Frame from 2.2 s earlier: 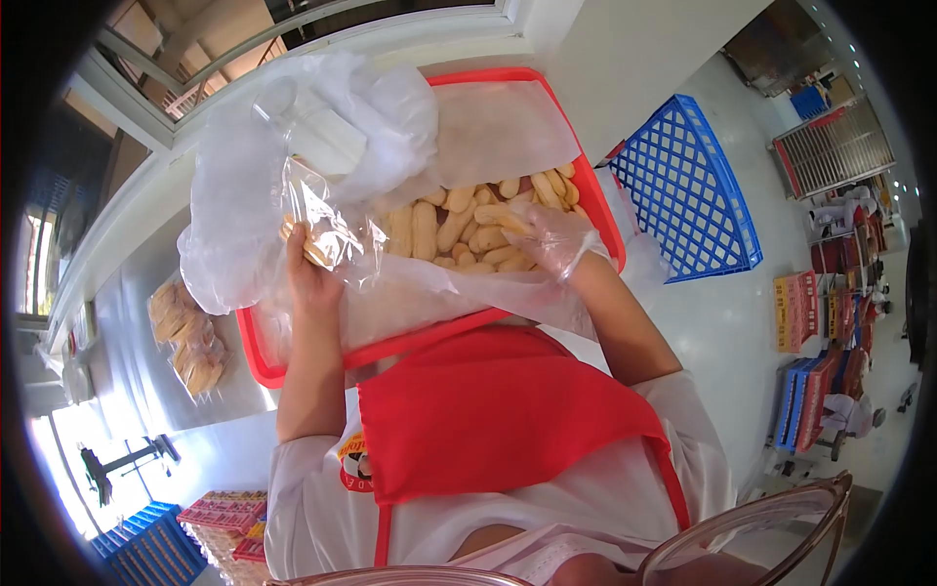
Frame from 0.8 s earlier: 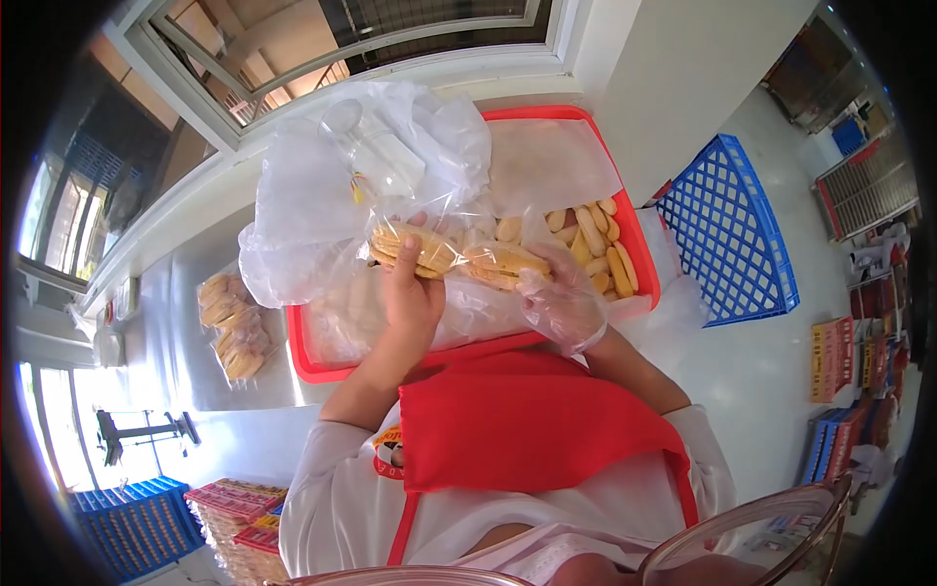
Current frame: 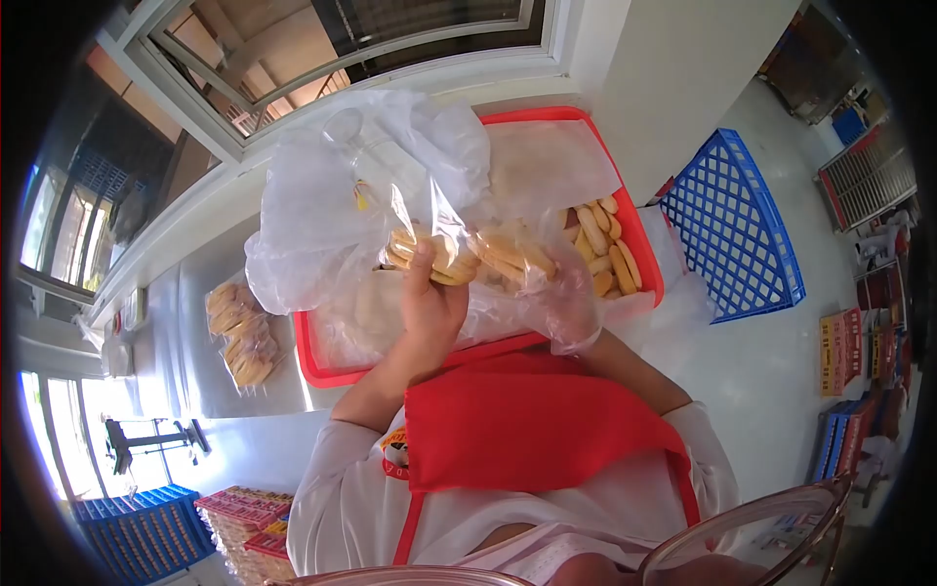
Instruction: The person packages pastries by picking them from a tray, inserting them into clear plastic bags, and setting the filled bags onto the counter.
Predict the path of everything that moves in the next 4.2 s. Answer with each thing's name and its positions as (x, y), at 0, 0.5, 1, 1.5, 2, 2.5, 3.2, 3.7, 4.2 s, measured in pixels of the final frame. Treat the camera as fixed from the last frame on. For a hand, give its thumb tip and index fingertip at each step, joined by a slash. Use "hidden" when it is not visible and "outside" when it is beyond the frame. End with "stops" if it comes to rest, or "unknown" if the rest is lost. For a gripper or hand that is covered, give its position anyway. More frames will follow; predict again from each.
clear plastic bag of pastries: (435, 246) (461, 247) (466, 236) (451, 234) (444, 242) (433, 230) (214, 352) (227, 360) (243, 359)
bunch of oblong pastries: (511, 255) (501, 237) (479, 216) (453, 214) (443, 220) (441, 210) hidden hidden hidden
left hand: (419, 246)/(423, 219) (430, 251)/(441, 219) (450, 252)/(451, 222) (444, 248)/(448, 225) (428, 254)/(437, 228) (435, 247)/(425, 225) (205, 357)/(209, 354) (232, 352)/(212, 385) (266, 272)/(259, 264)
right hand: (533, 291)/(541, 249) (540, 283)/(544, 233) (537, 243)/(533, 231) (510, 250)/(496, 226) (516, 231)/(509, 231) (493, 271)/(480, 253) (556, 236)/(554, 228) (560, 249)/(558, 233) (548, 241)/(548, 241)

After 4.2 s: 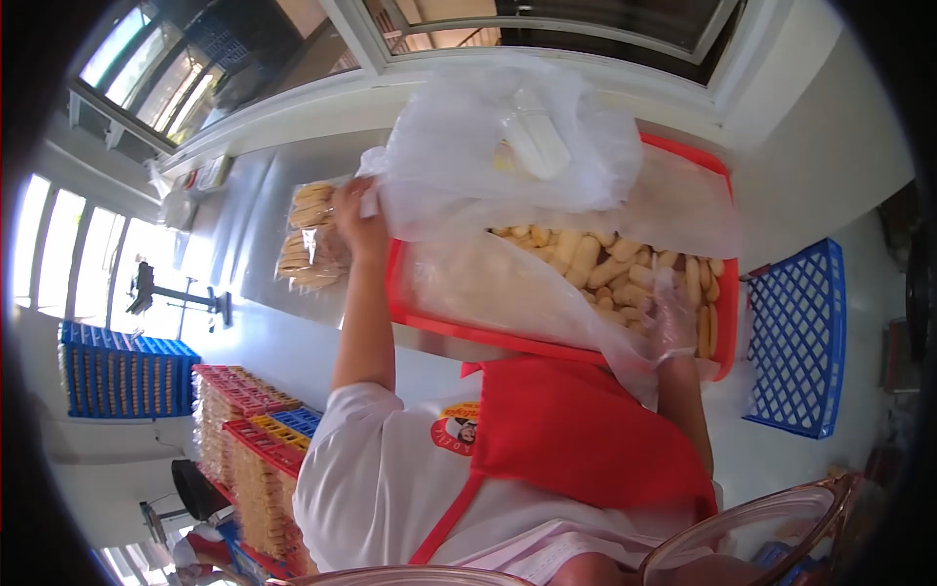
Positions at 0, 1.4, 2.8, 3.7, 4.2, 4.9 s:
clear plastic bag of pastries: hidden (594, 273) (552, 224) (557, 221) stops
bunch of oblong pastries: hidden hidden (651, 286) (636, 286) stops
left hand: (380, 189)/(375, 179) (590, 274)/(587, 276) (528, 208)/(544, 191) (522, 208)/(535, 184) stops
right hand: (662, 279)/(660, 278) (600, 300)/(611, 304) (657, 306)/(657, 284) (642, 299)/(635, 266) (639, 303)/(637, 280) (652, 245)/(638, 215)

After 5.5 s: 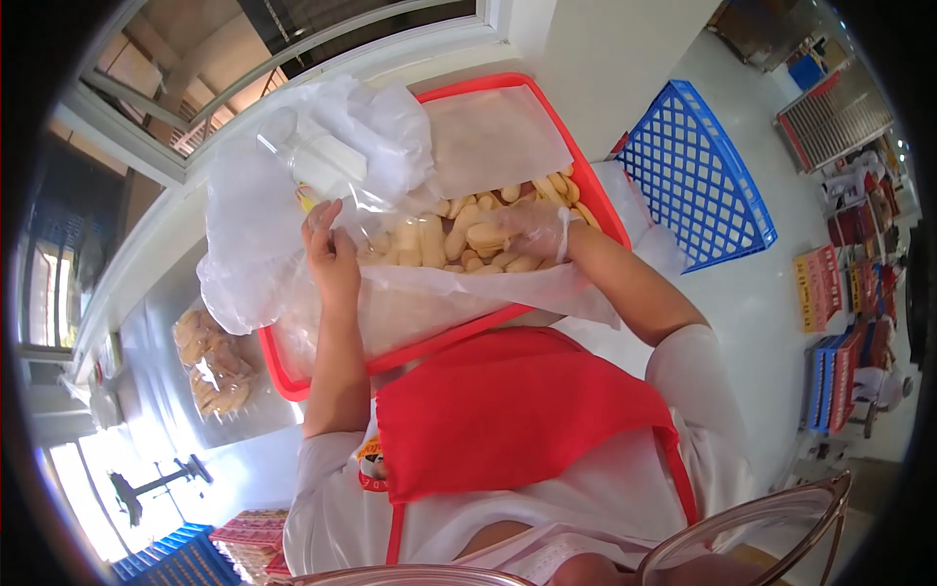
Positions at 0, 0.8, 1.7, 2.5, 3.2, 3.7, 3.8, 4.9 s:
clear plastic bag of pastries: (373, 224) (425, 224) (452, 223) (466, 176) (331, 230) (298, 237) (299, 235) (310, 232)
bunch of oblong pastries: (489, 234) (470, 257) hidden (454, 172) (336, 244) (305, 250) (307, 248) (316, 246)
left hand: (335, 231)/(338, 205) (437, 243)/(454, 228) (482, 263)/(500, 228) (475, 278)/(478, 252) (308, 238)/(323, 209) (278, 248)/(287, 220) (280, 246)/(291, 219) (290, 242)/(299, 220)
right hand: (511, 246)/(504, 231) (504, 274)/(487, 243) (491, 266)/(476, 246) (471, 228)/(473, 166) (483, 235)/(466, 217) (512, 232)/(499, 217) (500, 225)/(483, 205) (500, 210)/(500, 172)

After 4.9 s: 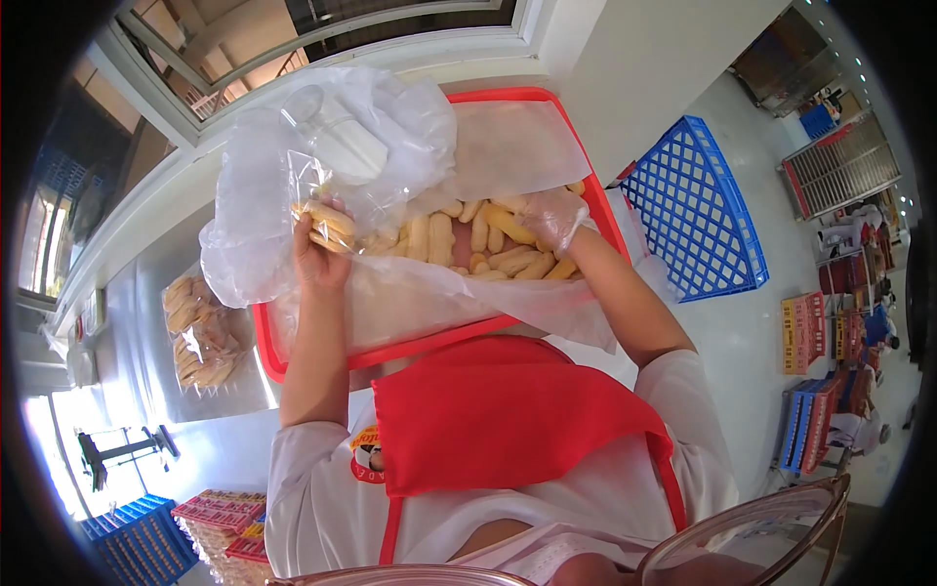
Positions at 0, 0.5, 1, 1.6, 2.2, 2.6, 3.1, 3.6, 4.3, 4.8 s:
clear plastic bag of pastries: (325, 212) (325, 210) (325, 210) (322, 211) (326, 209) (328, 211) (332, 211) (333, 212) (364, 202) (413, 211)
bunch of oblong pastries: (329, 227) (329, 226) (329, 227) (327, 226) (330, 225) (332, 226) (335, 226) (339, 227) (372, 218) (416, 227)
bunch of oblong pastries: hidden hidden hidden (532, 183) (509, 217) (503, 224) (508, 230) (514, 213) (493, 232) (491, 211)
left hand: (304, 219)/(316, 199) (304, 218)/(317, 199) (304, 218)/(315, 200) (301, 218)/(312, 198) (306, 218)/(316, 197) (307, 217)/(318, 196) (309, 218)/(320, 195) (308, 217)/(324, 197) (330, 204)/(346, 181) (389, 214)/(403, 192)
right hand: (513, 218)/(517, 182) (506, 227)/(502, 202) (477, 200)/(465, 167) (523, 204)/(523, 174) (527, 242)/(518, 215) (522, 238)/(512, 216) (525, 253)/(517, 217) (525, 239)/(524, 201) (509, 268)/(517, 217) (510, 260)/(527, 211)

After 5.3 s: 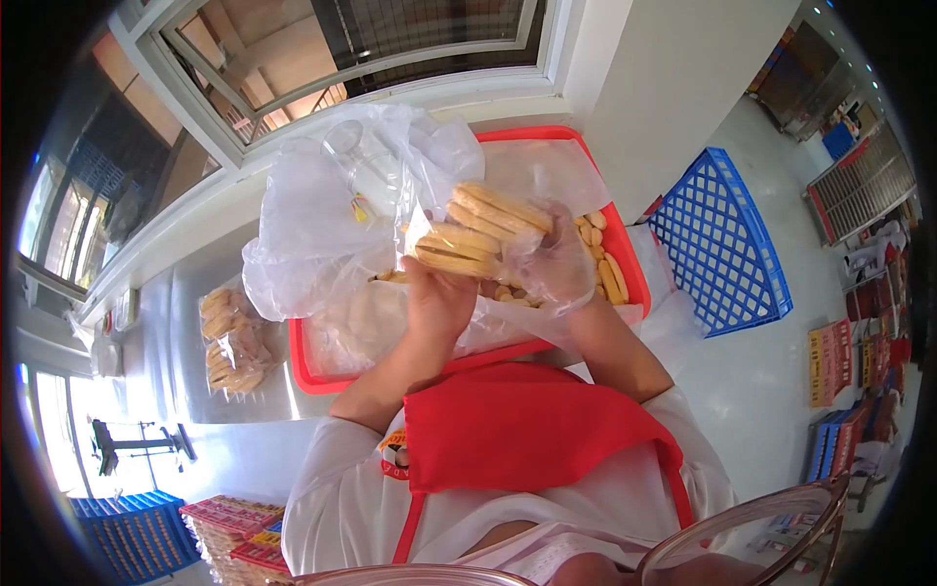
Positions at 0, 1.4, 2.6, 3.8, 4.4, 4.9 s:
clear plastic bag of pastries: (461, 234) (471, 266) (227, 356) (232, 364) stops
bunch of oblong pastries: (455, 251) (473, 287) hidden hidden hidden hidden
bunch of oblong pastries: (499, 212) (470, 244) hidden hidden hidden hidden
left hand: (402, 253)/(438, 212) (449, 245)/(437, 214) (202, 347)/(167, 339) (304, 335)/(305, 323) (357, 313)/(360, 289) (397, 216)/(395, 212)
right hand: (515, 246)/(528, 201) (532, 258)/(520, 227) (577, 241)/(569, 238) (465, 281)/(436, 276) (477, 286)/(445, 269) (506, 297)/(502, 285)

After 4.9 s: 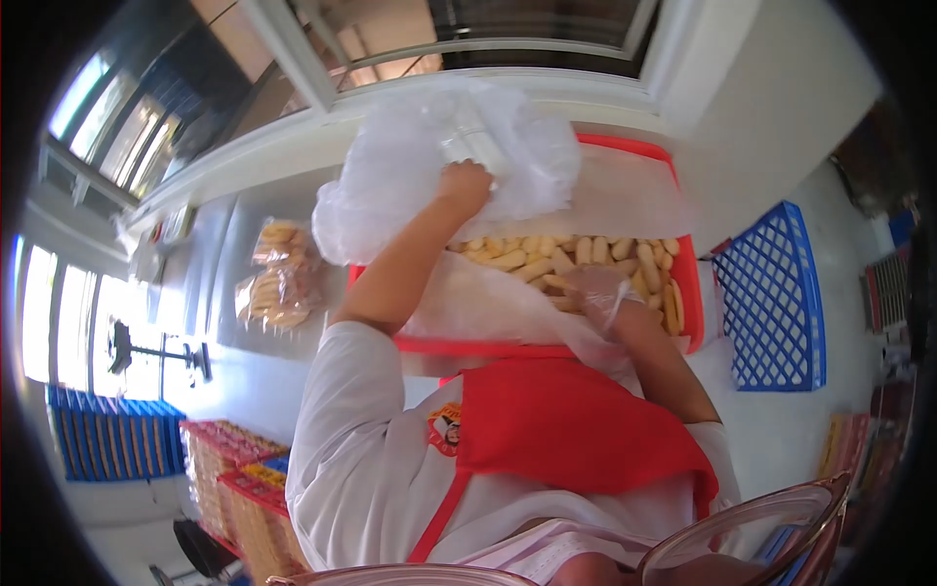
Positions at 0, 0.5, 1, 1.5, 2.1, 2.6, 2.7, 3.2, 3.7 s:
empty clear plastic bag: (468, 146) (458, 141) (488, 213) (486, 213) (491, 221) (487, 216) (490, 215) (489, 210) (523, 202)
bunch of oblong pastries: hidden hidden hidden hidden hidden (584, 251) (570, 269) (567, 272) (604, 238)
left hand: (483, 194)/(481, 189) (457, 168)/(454, 172) (464, 231)/(461, 227) (456, 229)/(450, 227) (443, 231)/(466, 216) (445, 227)/(450, 199) (448, 226)/(452, 197) (440, 226)/(445, 193) (537, 245)/(553, 224)
right hand: (572, 297)/(570, 285) (590, 293)/(584, 281) (598, 291)/(593, 284) (588, 290)/(572, 268) (561, 297)/(544, 282) (586, 268)/(587, 232) (575, 288)/(572, 257) (571, 302)/(556, 272) (617, 263)/(615, 230)

